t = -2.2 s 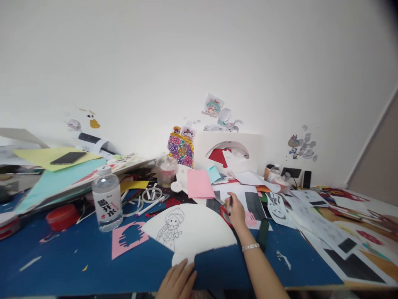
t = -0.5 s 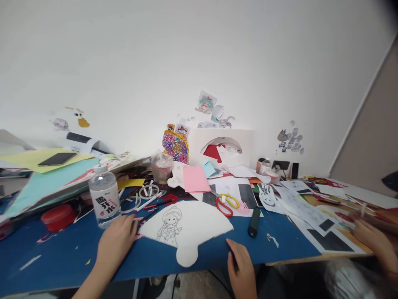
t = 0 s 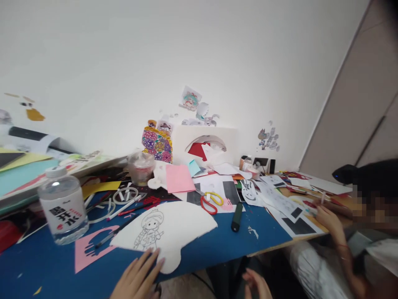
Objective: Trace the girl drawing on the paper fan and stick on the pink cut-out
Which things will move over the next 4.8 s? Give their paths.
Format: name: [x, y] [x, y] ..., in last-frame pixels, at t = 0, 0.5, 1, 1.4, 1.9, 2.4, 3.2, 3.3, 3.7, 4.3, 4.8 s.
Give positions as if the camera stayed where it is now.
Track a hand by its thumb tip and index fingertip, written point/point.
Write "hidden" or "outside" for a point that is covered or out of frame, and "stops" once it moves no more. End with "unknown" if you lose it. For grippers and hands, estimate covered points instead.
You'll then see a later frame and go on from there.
pink paper cut-out: [226, 204] [226, 204] [224, 203] [225, 203] [203, 211] [174, 223] [169, 219] [169, 219] [170, 219] [173, 216] [174, 218]

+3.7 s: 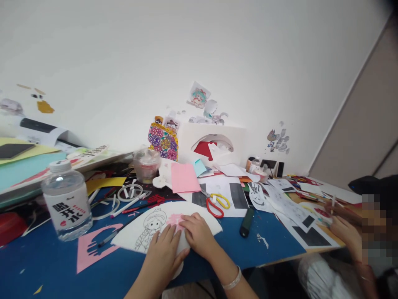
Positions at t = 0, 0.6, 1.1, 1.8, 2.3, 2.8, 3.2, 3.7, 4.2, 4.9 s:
thin white tape roll: [103, 207] [103, 207] [103, 207] [103, 207] [102, 208] [124, 199] [146, 190] [156, 192] [151, 179] [166, 181]
left hand: [184, 248]/[181, 231] [188, 240]/[182, 224] [188, 231]/[185, 217] [172, 226]/[170, 212] [128, 207]/[124, 204] unknown
right hand: [186, 230]/[177, 225] [191, 227]/[182, 222] [196, 228]/[186, 224] [196, 230]/[186, 226] [196, 230]/[186, 228] [197, 228]/[188, 226] [198, 228]/[189, 223] [198, 227]/[189, 222] [190, 207]/[184, 203] [185, 186]/[183, 188]

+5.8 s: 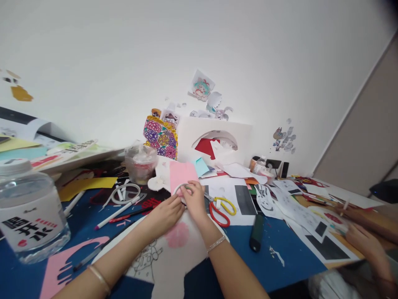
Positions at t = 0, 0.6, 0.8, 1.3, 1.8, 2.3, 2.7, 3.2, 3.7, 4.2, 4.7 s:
thin white tape roll: [182, 194] [155, 182] [153, 178] [163, 187] [158, 186] [157, 187] [157, 187] [149, 182] [155, 186] stops
left hand: [178, 212]/[184, 209] [152, 189]/[157, 185] [155, 185]/[156, 180] [170, 197]/[170, 184] [170, 197]/[171, 188] [164, 197]/[173, 188] [165, 197]/[174, 190] [163, 192]/[164, 185] [167, 198]/[168, 193] [166, 196]/[170, 188] [160, 197]/[170, 186]
right hand: [182, 187]/[181, 189] [211, 186]/[213, 185] [205, 184]/[206, 187] [173, 197]/[167, 190] [174, 194]/[172, 190] [174, 194]/[171, 196] [174, 195]/[172, 198] [187, 190]/[184, 197] [173, 198]/[171, 195] [175, 196]/[173, 200] [175, 195]/[173, 191]

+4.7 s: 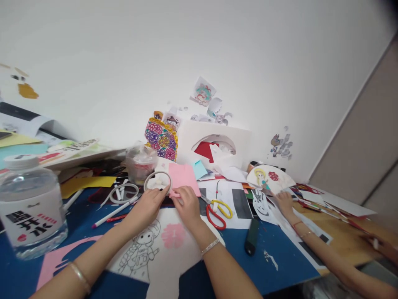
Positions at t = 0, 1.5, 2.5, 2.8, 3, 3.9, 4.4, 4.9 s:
pink paper cut-out: [173, 236] [173, 236] [173, 236] [173, 239] [173, 239] [168, 214] [167, 203] [168, 203]
thin white tape roll: [157, 184] [159, 184] [130, 176] [105, 205] [104, 206] [102, 211] stops
left hand: [159, 198]/[169, 187] [163, 194]/[165, 189] [132, 179]/[132, 180] [117, 200]/[120, 206] [126, 203]/[122, 206] [157, 195]/[155, 202] [169, 201]/[169, 199] [171, 201]/[169, 198]
right hand: [174, 195]/[172, 192] [172, 195]/[171, 197] [177, 197]/[178, 189] [170, 238]/[164, 209] [170, 240]/[159, 215] [170, 210]/[169, 197] [177, 196]/[180, 196] [175, 197]/[177, 198]

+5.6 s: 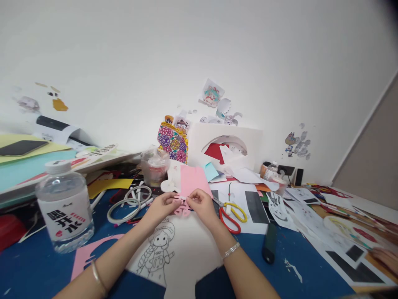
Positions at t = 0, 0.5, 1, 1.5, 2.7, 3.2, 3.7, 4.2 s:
pink paper cut-out: [182, 206] [182, 205] [184, 205] [183, 206] [190, 219] stops
thin white tape roll: [123, 211] [123, 211] [123, 211] [123, 211] [124, 202] [144, 184] [180, 196] [176, 195]
left hand: [185, 201]/[181, 198] [184, 201]/[180, 199] [185, 201]/[181, 199] [186, 201]/[181, 202] [136, 210]/[135, 211] [141, 183]/[143, 188] [175, 204]/[177, 204] [184, 206]/[183, 208]
right hand: [188, 199]/[190, 201] [188, 200]/[190, 201] [188, 200]/[190, 200] [188, 201]/[189, 202] [197, 211]/[191, 211] [194, 202]/[190, 204] [182, 200]/[178, 198] [189, 195]/[188, 191]

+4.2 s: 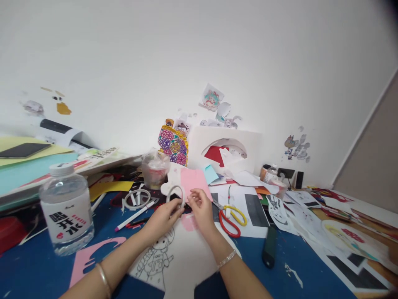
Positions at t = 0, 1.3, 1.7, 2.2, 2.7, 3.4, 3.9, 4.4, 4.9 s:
pink paper cut-out: [189, 223] [189, 223] [189, 223] [188, 222] [186, 217] [182, 202] stops
thin white tape roll: [176, 198] [171, 189] [155, 182] [137, 198] stops
left hand: [184, 209]/[182, 211] [172, 198]/[176, 197] [156, 188]/[160, 190] [151, 203]/[153, 201] [180, 213]/[182, 208] [184, 207]/[182, 200] stops
right hand: [189, 197]/[188, 193] [186, 201]/[184, 205] [187, 201]/[186, 205] [192, 220]/[186, 199] [189, 212]/[186, 195] [193, 195]/[192, 196] [189, 199]/[190, 201] stops

